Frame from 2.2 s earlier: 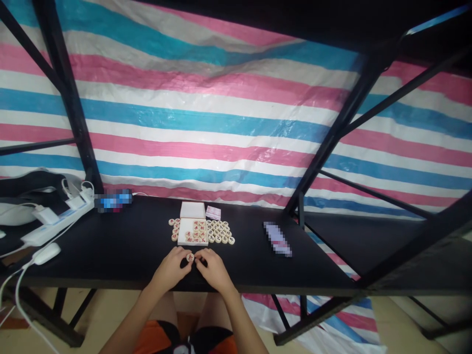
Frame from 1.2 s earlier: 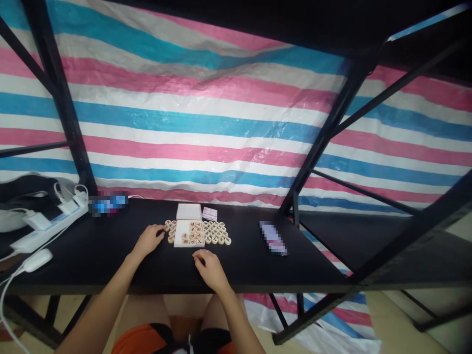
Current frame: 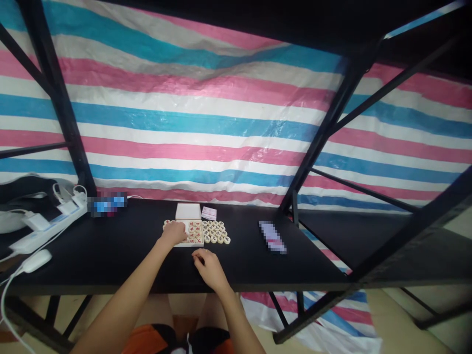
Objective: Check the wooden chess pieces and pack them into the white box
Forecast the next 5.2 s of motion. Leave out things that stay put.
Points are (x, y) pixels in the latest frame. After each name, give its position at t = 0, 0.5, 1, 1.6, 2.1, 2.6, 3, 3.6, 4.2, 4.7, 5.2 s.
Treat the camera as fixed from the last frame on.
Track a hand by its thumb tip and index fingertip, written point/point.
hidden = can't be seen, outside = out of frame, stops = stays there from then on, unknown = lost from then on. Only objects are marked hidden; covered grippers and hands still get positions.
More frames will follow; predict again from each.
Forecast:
round wooden chess piece, red character: (184, 235) (189, 254) (191, 253) (190, 256) (190, 255) (191, 255) (192, 259) (191, 253) (191, 256) (174, 242) (162, 235)
left hand: (188, 232)/(184, 231) (190, 255)/(191, 254) (190, 253)/(192, 254) (188, 259)/(192, 253) (191, 257)/(192, 255) (189, 259)/(191, 254) (188, 263)/(192, 259) (190, 254)/(193, 251) (190, 251)/(192, 259) (175, 246)/(175, 241) (159, 240)/(162, 238)
right hand: (197, 258)/(191, 257) (194, 260)/(190, 254) (195, 258)/(190, 256) (195, 256)/(191, 250) (194, 258)/(192, 258) (195, 259)/(192, 254) (199, 262)/(195, 258) (194, 256)/(191, 251) (194, 255)/(190, 257) (197, 257)/(192, 243) (197, 256)/(191, 252)

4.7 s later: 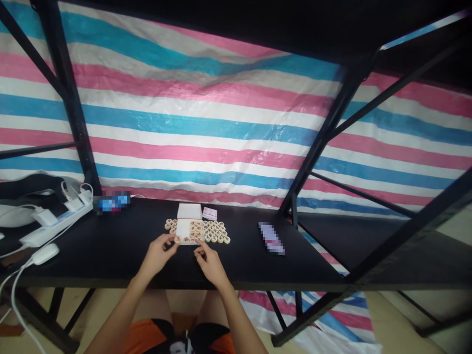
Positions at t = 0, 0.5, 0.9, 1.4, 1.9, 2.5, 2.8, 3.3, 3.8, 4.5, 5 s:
round wooden chess piece, red character: (177, 239) (165, 233) stops
round wooden chess piece, red character: (187, 239) (187, 239) (187, 239) (188, 238) (188, 235) (188, 250) (186, 250) (189, 248) (187, 248) (188, 252) (188, 248)
left hand: (177, 243)/(177, 239) (162, 237)/(164, 236) (159, 237)/(163, 236) (158, 236)/(162, 234) (186, 249)/(188, 250) (188, 253)/(189, 248) (186, 250)/(187, 250) (187, 251)/(190, 247) (185, 249)/(188, 245) (188, 255)/(186, 253) (188, 250)/(190, 248)
right hand: (198, 255)/(194, 242) (198, 254)/(192, 250) (192, 241)/(184, 238) (188, 238)/(182, 236) (187, 238)/(183, 235) (191, 249)/(190, 251) (190, 251)/(189, 247) (191, 248)/(191, 252) (191, 250)/(188, 252) (190, 255)/(189, 253) (188, 254)/(188, 245)

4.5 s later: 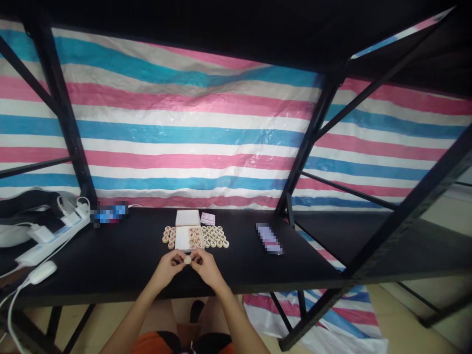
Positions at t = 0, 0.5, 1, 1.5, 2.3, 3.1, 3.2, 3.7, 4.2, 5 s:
round wooden chess piece, red character: (187, 260) (187, 255) (187, 256) (186, 257) (164, 246) stops
round wooden chess piece, red character: hidden hidden hidden hidden hidden hidden hidden (190, 244) (189, 244) (187, 258)
left hand: (187, 262)/(186, 260) (187, 257)/(189, 255) (185, 254)/(187, 263) (186, 261)/(189, 255) (162, 251)/(166, 248) (170, 226)/(169, 229) (170, 226)/(168, 229) (181, 256)/(186, 255) (182, 258)/(187, 260) (188, 260)/(191, 258)
right hand: (190, 261)/(189, 260) (188, 261)/(187, 252) (190, 256)/(187, 261) (188, 261)/(185, 253) (193, 257)/(191, 244) (192, 257)/(190, 247) (192, 257)/(191, 246) (190, 245)/(189, 243) (186, 248)/(184, 245) (189, 257)/(186, 255)

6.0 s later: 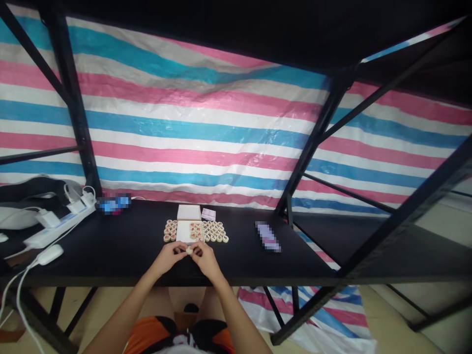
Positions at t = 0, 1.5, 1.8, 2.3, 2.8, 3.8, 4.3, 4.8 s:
round wooden chess piece, red character: (189, 250) (187, 248) (188, 248) (156, 224) (164, 221) stops
round wooden chess piece, red character: hidden hidden hidden hidden hidden (192, 225) (189, 248) (189, 246)
left hand: (187, 253)/(188, 250) (186, 252)/(189, 246) (188, 249)/(189, 248) (157, 222)/(154, 224) (156, 222)/(159, 221) (188, 253)/(193, 253) stops
right hand: (191, 252)/(189, 251) (190, 252)/(187, 246) (190, 253)/(189, 251) (192, 252)/(188, 249) (200, 235)/(196, 235) (192, 224)/(194, 222) (191, 252)/(191, 251) (191, 248)/(189, 247)

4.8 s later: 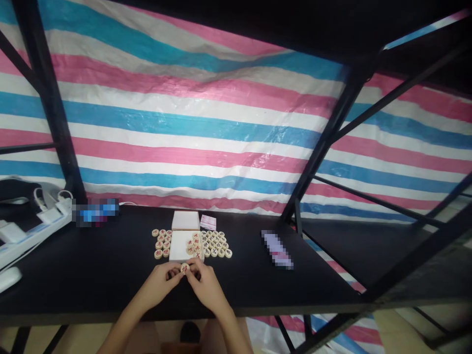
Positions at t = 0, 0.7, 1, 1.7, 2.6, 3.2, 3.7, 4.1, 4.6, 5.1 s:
round wooden chess piece, red character: (184, 267) (185, 272) (184, 270) (186, 271) (183, 270) (184, 268) (154, 239) (152, 241) (152, 240) (146, 237)
left hand: (184, 273)/(188, 272) (184, 274)/(187, 270) (183, 276)/(185, 268) (184, 270)/(185, 275) (181, 271)/(183, 266) (183, 270)/(185, 275) (154, 245)/(154, 239) (147, 240)/(149, 238) (155, 238)/(153, 238) (145, 243)/(151, 237)

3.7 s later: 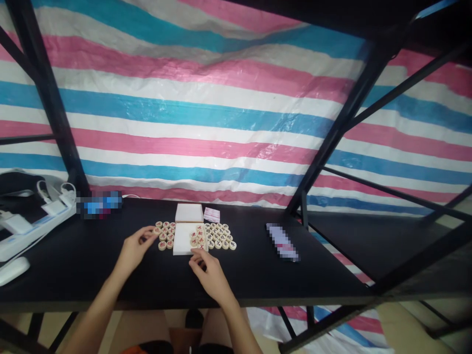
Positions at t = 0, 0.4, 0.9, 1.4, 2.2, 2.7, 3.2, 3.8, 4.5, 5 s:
round wooden chess piece, red character: hidden hidden hidden hidden hidden hidden hidden (198, 248) (195, 255) (188, 270)
left hand: (157, 237)/(157, 232) (150, 233)/(153, 231) (158, 230)/(156, 231) (149, 235)/(154, 230) (159, 234)/(160, 224) (162, 233)/(161, 224) (158, 230)/(157, 231) (170, 219)/(173, 222) (168, 226)/(172, 224) (189, 270)/(191, 269)
right hand: (192, 264)/(189, 254) (193, 263)/(188, 258) (193, 263)/(188, 261) (193, 262)/(188, 260) (204, 229)/(201, 229) (197, 228)/(198, 229) (193, 229)/(193, 227) (200, 252)/(196, 247) (196, 260)/(191, 250) (189, 276)/(185, 267)

